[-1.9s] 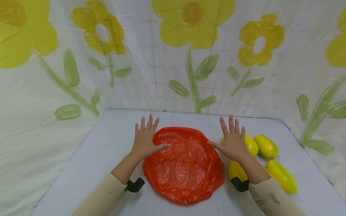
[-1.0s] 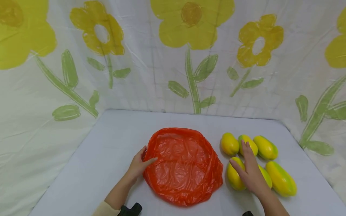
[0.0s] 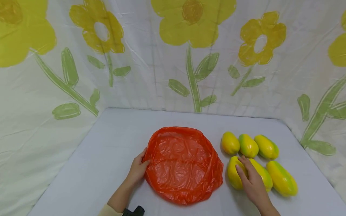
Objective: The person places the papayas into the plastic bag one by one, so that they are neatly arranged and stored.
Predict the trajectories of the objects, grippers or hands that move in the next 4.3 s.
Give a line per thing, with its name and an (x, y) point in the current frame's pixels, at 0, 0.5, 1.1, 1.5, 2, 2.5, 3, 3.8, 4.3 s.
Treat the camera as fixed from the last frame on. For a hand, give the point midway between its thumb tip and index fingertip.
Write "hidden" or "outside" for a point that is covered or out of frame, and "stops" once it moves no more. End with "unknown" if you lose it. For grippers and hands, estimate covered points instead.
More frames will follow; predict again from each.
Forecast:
yellow-green papaya: (236, 173) (235, 173) (234, 172) (233, 171) (232, 172) (232, 172) (232, 172) (230, 171) (206, 155)
right hand: (235, 160) (233, 164) (231, 162) (228, 162) (236, 161) unknown

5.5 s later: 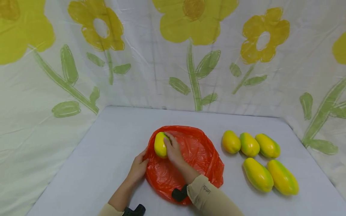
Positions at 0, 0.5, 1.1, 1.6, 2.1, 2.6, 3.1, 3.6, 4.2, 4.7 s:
right hand: (162, 135) (160, 136) (158, 137) (158, 138) (159, 137) (160, 136) (166, 134) (189, 127) (229, 127) (235, 131)

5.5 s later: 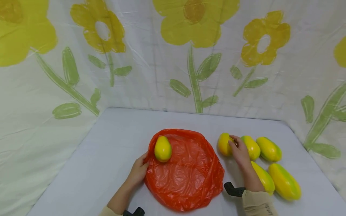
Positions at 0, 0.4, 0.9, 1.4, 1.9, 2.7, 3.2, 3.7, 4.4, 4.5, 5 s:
yellow-green papaya: (226, 145) (222, 145) (224, 146) (224, 145) (227, 145) (215, 136) (189, 140) (177, 143) (175, 146) stops
right hand: (229, 138) (227, 139) (231, 139) (229, 139) (234, 138) (221, 130) (193, 132) (180, 135) (178, 138) stops

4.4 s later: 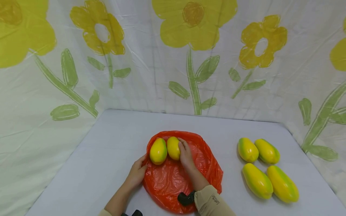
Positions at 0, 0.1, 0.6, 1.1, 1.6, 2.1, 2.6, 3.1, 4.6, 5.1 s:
right hand: (177, 140) (176, 140) (175, 140) (174, 140) (177, 140) (178, 141) (198, 140) (233, 147) (260, 167) (259, 168)

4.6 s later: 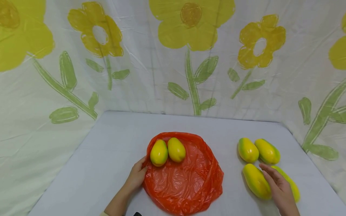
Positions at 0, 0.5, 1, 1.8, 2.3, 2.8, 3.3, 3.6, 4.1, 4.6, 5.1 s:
yellow-green papaya: (256, 181) (256, 181) (252, 181) (253, 181) (252, 181) (252, 181) (252, 178) (249, 175) (237, 157) (221, 145) (204, 143)

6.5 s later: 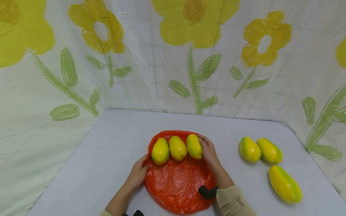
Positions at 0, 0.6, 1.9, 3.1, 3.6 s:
right hand: (196, 137) (194, 138) (195, 140) (199, 137) (220, 135)

